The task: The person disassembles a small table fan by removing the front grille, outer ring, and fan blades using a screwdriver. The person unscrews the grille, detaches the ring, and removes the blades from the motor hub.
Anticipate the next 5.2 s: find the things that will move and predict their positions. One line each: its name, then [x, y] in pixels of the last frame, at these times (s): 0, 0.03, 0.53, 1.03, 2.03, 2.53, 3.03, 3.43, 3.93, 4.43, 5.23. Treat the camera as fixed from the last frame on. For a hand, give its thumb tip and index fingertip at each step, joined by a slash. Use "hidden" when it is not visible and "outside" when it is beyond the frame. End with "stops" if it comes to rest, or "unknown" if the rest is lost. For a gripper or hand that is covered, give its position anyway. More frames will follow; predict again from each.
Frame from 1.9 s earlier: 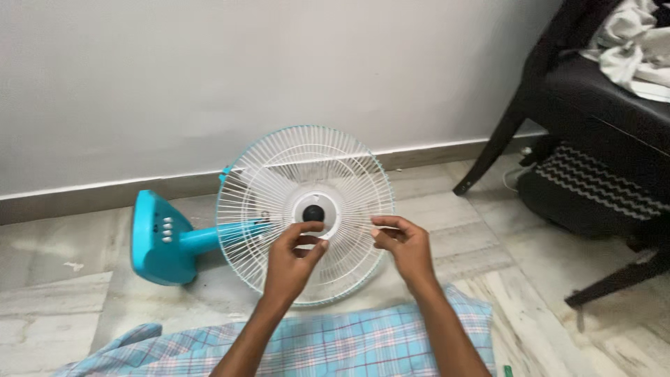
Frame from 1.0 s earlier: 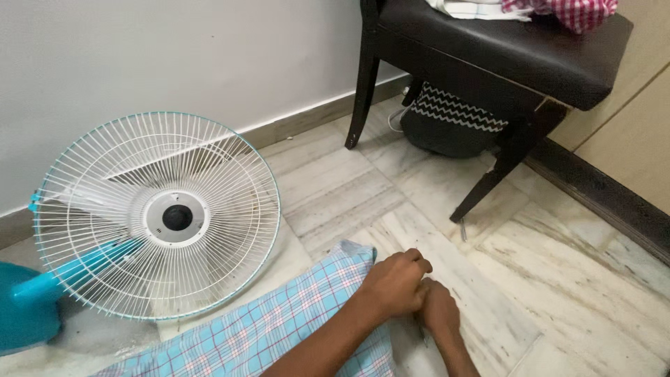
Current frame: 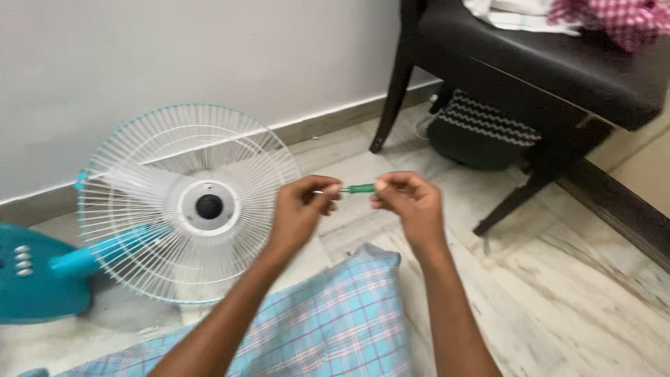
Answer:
turquoise table fan with white grille: [165, 218] [165, 218] [165, 218] [168, 214] [196, 194] [193, 193] [193, 193] [193, 193] [194, 200] [182, 210] [198, 204]
green-handled screwdriver: [354, 190] [335, 190] [166, 251] [188, 218] [213, 194] [152, 194] [104, 208] [107, 209] [110, 222] [123, 251] [118, 245]
left hand: [333, 189]/[337, 185] [316, 186]/[320, 183] [140, 242]/[146, 244] [3, 259]/outside [75, 253]/[53, 274] [31, 224]/outside [111, 191]/[115, 190] [111, 193]/[108, 191] [86, 252]/[26, 212] [98, 288]/[62, 293] [121, 199]/[131, 199]
right hand: [379, 185]/[377, 181] [362, 187]/[362, 181] [164, 257]/[173, 256] [202, 222]/[213, 222] [228, 197]/[234, 197] [165, 207]/[173, 205] [110, 217]/[113, 229] [118, 222]/[120, 223] [115, 235]/[125, 238] [133, 267]/[143, 261] [124, 259]/[136, 249]

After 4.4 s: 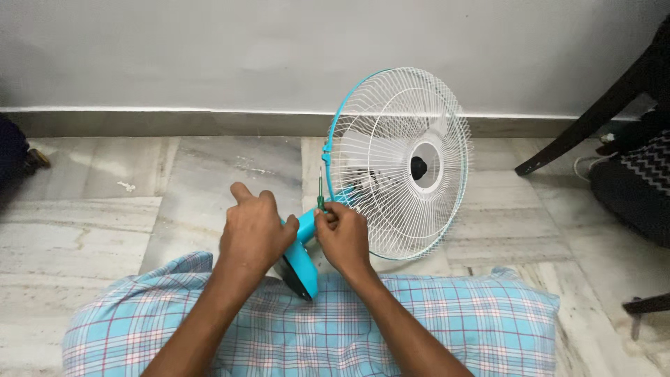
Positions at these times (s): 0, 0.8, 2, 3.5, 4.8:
left hand: [294, 219]/[268, 212] [320, 149]/[323, 152] [325, 140]/[322, 143] [318, 148]/[318, 146] [321, 164]/[319, 160]
right hand: [316, 211]/[319, 208] [315, 202]/[319, 197] [311, 205]/[319, 203] [307, 202]/[312, 193] [310, 203]/[302, 203]

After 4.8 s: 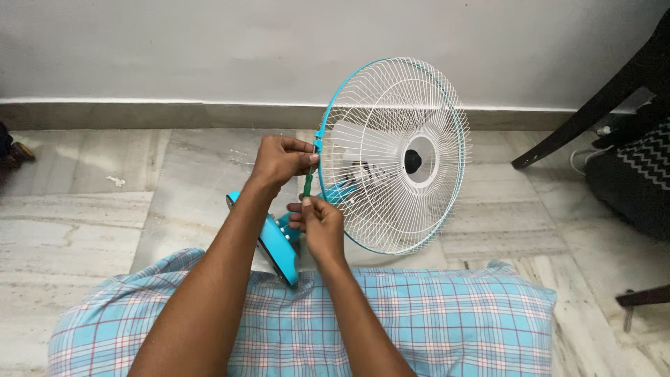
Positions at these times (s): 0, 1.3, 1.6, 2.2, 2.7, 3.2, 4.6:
right hand: [305, 197]/[296, 197] [307, 202]/[304, 200] [308, 202]/[308, 199] [301, 202]/[304, 199] [301, 199]/[310, 195] [306, 194]/[303, 190] [297, 191]/[296, 190]

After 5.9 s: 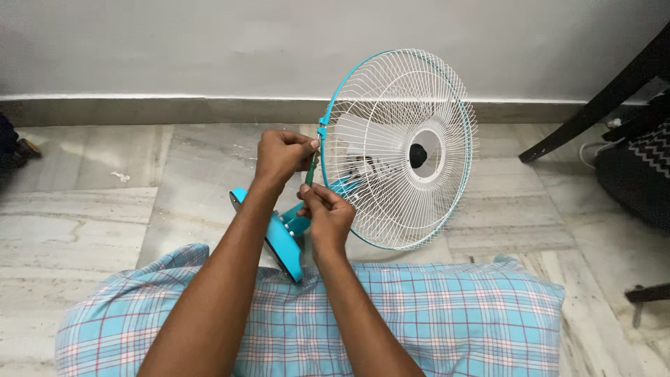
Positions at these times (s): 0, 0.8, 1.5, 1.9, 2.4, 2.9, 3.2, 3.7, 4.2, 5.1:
left hand: [315, 142]/[315, 144] [317, 143]/[318, 149] [322, 143]/[317, 147] [317, 122]/[317, 129] [323, 122]/[320, 126] [319, 137]/[317, 138] [319, 134]/[316, 136] [319, 135]/[318, 138] stops
right hand: [304, 187]/[306, 184] [306, 188]/[297, 188] [311, 183]/[299, 182] [309, 183]/[300, 184] [312, 186]/[304, 186] [307, 198]/[316, 198] [305, 199]/[308, 200] [308, 199]/[315, 201] [312, 199]/[307, 197] [315, 199]/[314, 193]

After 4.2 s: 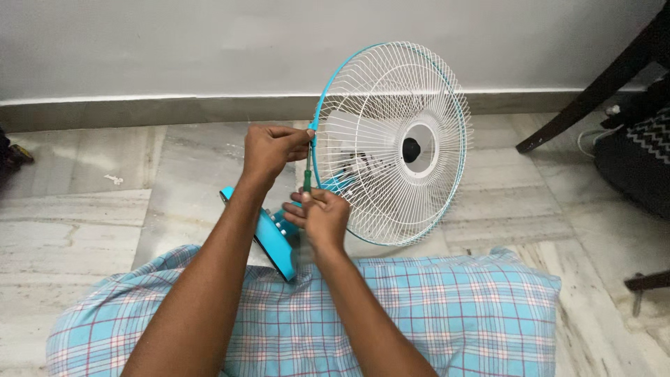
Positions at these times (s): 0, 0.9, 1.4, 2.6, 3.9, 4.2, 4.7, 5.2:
right hand: [305, 195]/[300, 193] [307, 195]/[306, 189] [296, 192]/[301, 200] [293, 185]/[290, 175] [294, 183]/[306, 175] [289, 182]/[302, 178] [296, 184]/[299, 175] [280, 182]/[300, 181]

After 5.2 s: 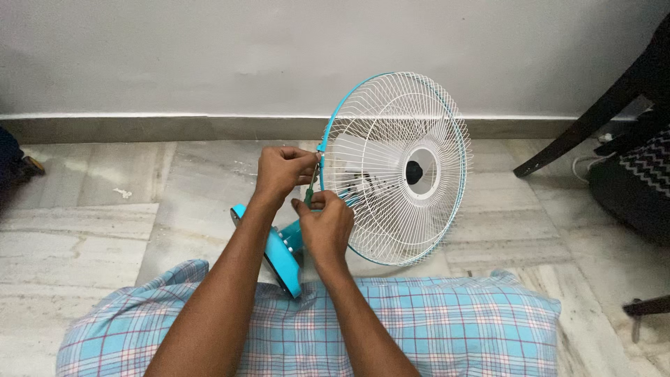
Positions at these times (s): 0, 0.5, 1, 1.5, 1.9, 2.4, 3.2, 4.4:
turquoise table fan with white grille: [371, 182] [371, 185] [370, 185] [370, 193] [374, 205] [375, 197] stops
green-handled screwdriver: [310, 192] [316, 194] [313, 199] [323, 206] [324, 223] [324, 218] stops
left hand: [315, 158]/[314, 160] [316, 157]/[315, 161] [318, 161]/[314, 162] [316, 174]/[313, 175] [320, 186]/[316, 188] [322, 176]/[319, 179] stops
right hand: [293, 202]/[310, 201] [311, 209]/[313, 199] [299, 212]/[307, 207] [318, 218]/[314, 221] [323, 235]/[317, 225] [313, 236]/[322, 220] [325, 232]/[326, 220] [325, 231]/[322, 218]

